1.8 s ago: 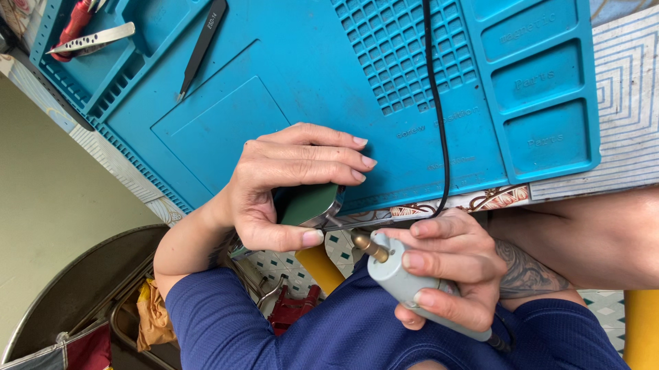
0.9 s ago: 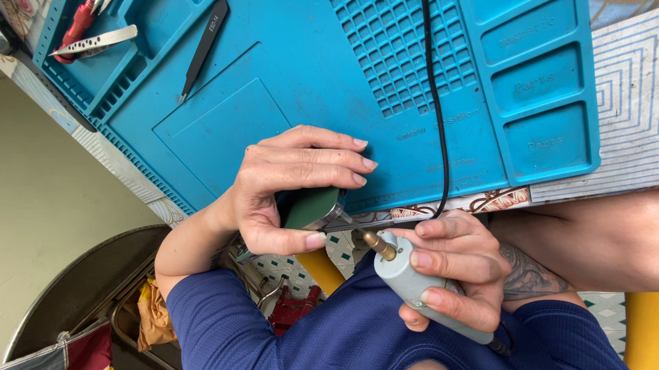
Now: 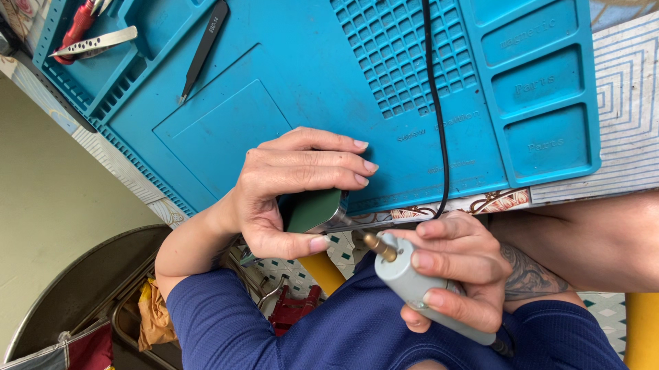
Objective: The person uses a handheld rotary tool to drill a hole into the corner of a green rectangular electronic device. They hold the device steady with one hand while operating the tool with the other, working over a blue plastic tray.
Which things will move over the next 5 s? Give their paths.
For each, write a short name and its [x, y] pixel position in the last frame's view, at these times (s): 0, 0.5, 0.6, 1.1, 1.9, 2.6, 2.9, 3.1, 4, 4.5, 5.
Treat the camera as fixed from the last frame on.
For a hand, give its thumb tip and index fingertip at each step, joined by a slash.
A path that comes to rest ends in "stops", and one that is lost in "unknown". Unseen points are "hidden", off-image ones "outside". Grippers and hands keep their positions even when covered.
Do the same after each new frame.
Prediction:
green smartphone: [304, 211] [304, 211] [303, 211] [304, 210] [293, 220] [297, 216] stops

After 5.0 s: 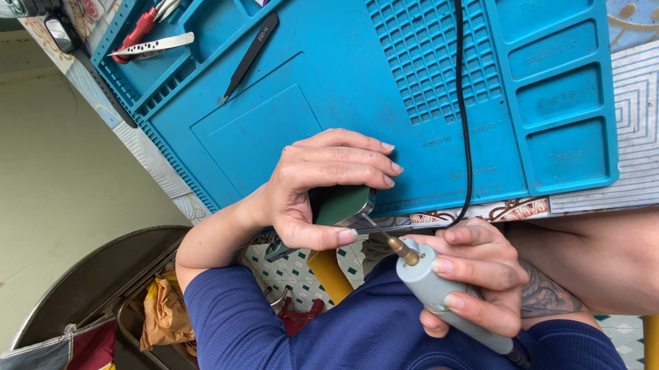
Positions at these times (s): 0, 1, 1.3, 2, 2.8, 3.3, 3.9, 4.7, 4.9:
green smartphone: [332, 206] [335, 207] [334, 206] [335, 207] [336, 207] [334, 208] [331, 212] [366, 229] [369, 287]
grey corded rotary tool: [447, 294] [444, 295] [447, 294] [442, 293] [446, 294] [445, 295] [439, 299] [486, 316] [504, 331]
left hand: [355, 234]/[387, 186] [358, 236]/[389, 187] [358, 235]/[389, 186] [359, 236]/[388, 187] [359, 235]/[388, 186] [358, 237]/[389, 188] [357, 243]/[388, 192] [345, 239]/[360, 228] [322, 303]/[365, 289]
right hand: [430, 322]/[452, 306] [430, 325]/[451, 304] [432, 328]/[454, 304] [429, 327]/[452, 303] [431, 328]/[454, 303] [430, 326]/[454, 304] [424, 327]/[453, 305] [441, 302]/[510, 313] [459, 309]/[524, 320]

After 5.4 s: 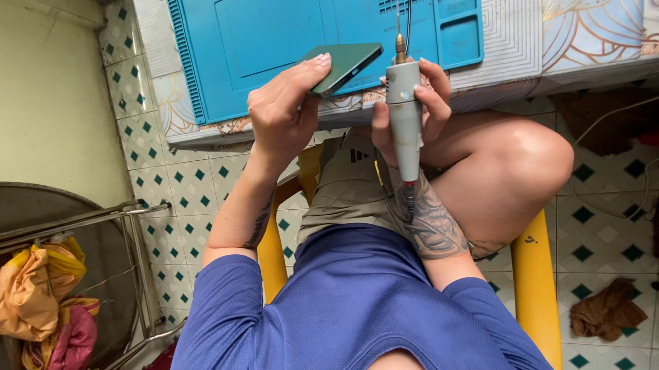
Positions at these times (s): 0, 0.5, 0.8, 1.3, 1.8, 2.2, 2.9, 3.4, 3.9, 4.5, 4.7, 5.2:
green smartphone: [336, 67] [345, 53] [335, 49] [311, 43] stops
grey corded rotary tool: [405, 115] [386, 157] [379, 150] [351, 146] [354, 156] [348, 152] [344, 154] [366, 146] [358, 154] [356, 153] [351, 155] [353, 160]
left hand: [304, 80]/[328, 66] [335, 71]/[332, 56] [331, 63]/[328, 49] [308, 55]/[309, 44] [305, 48]/[306, 42] [301, 47]/[304, 43] [301, 49]/[304, 46] [309, 54]/[313, 43] stops
right hand: [382, 102]/[416, 91] [378, 186]/[396, 148] [371, 175]/[386, 145] [349, 170]/[355, 137] [347, 179]/[364, 159] [342, 174]/[360, 155] [337, 180]/[353, 155] [349, 173]/[379, 146] [339, 182]/[366, 159] [334, 181]/[361, 160] [334, 181]/[361, 159] [337, 185]/[367, 164]

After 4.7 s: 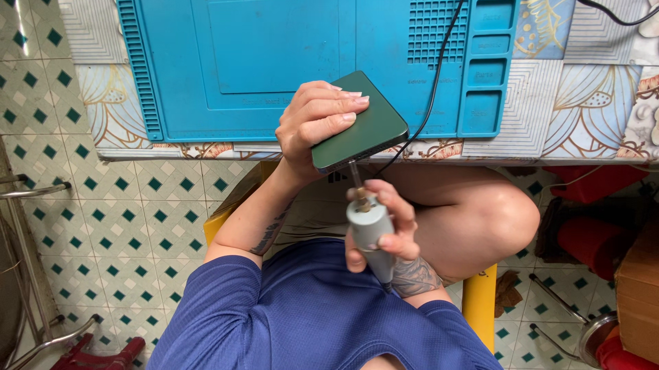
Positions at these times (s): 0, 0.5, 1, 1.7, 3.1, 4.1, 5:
grey corded rotary tool: [372, 235] [372, 239] [392, 234] [397, 237] [373, 239] [368, 243] [363, 242]
right hand: [351, 261]/[384, 244] [353, 264]/[389, 248] [367, 260]/[402, 243] [372, 264]/[407, 245] [353, 267]/[386, 248] [347, 269]/[380, 250] [344, 268]/[377, 252]

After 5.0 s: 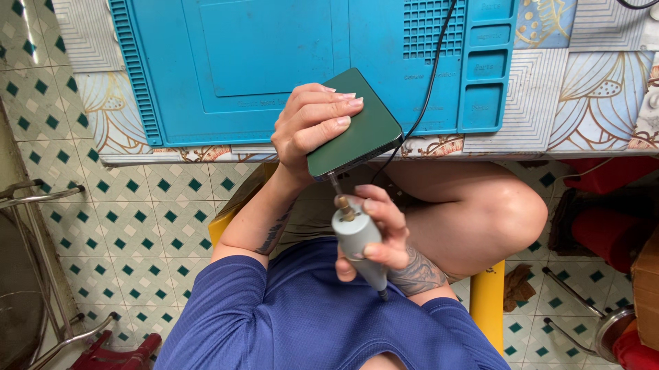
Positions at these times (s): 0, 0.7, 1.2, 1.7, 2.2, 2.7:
grey corded rotary tool: [359, 244] [367, 257] [390, 234] [372, 241] [362, 239] [368, 240]
left hand: [353, 139]/[352, 127] [356, 145]/[363, 131] [351, 139]/[355, 128] [342, 140]/[350, 129] [339, 142]/[348, 129] [348, 139]/[351, 128]
right hand: [341, 270]/[374, 254] [354, 285]/[381, 266] [364, 265]/[401, 248] [350, 267]/[385, 252] [341, 267]/[374, 255] [344, 270]/[377, 256]

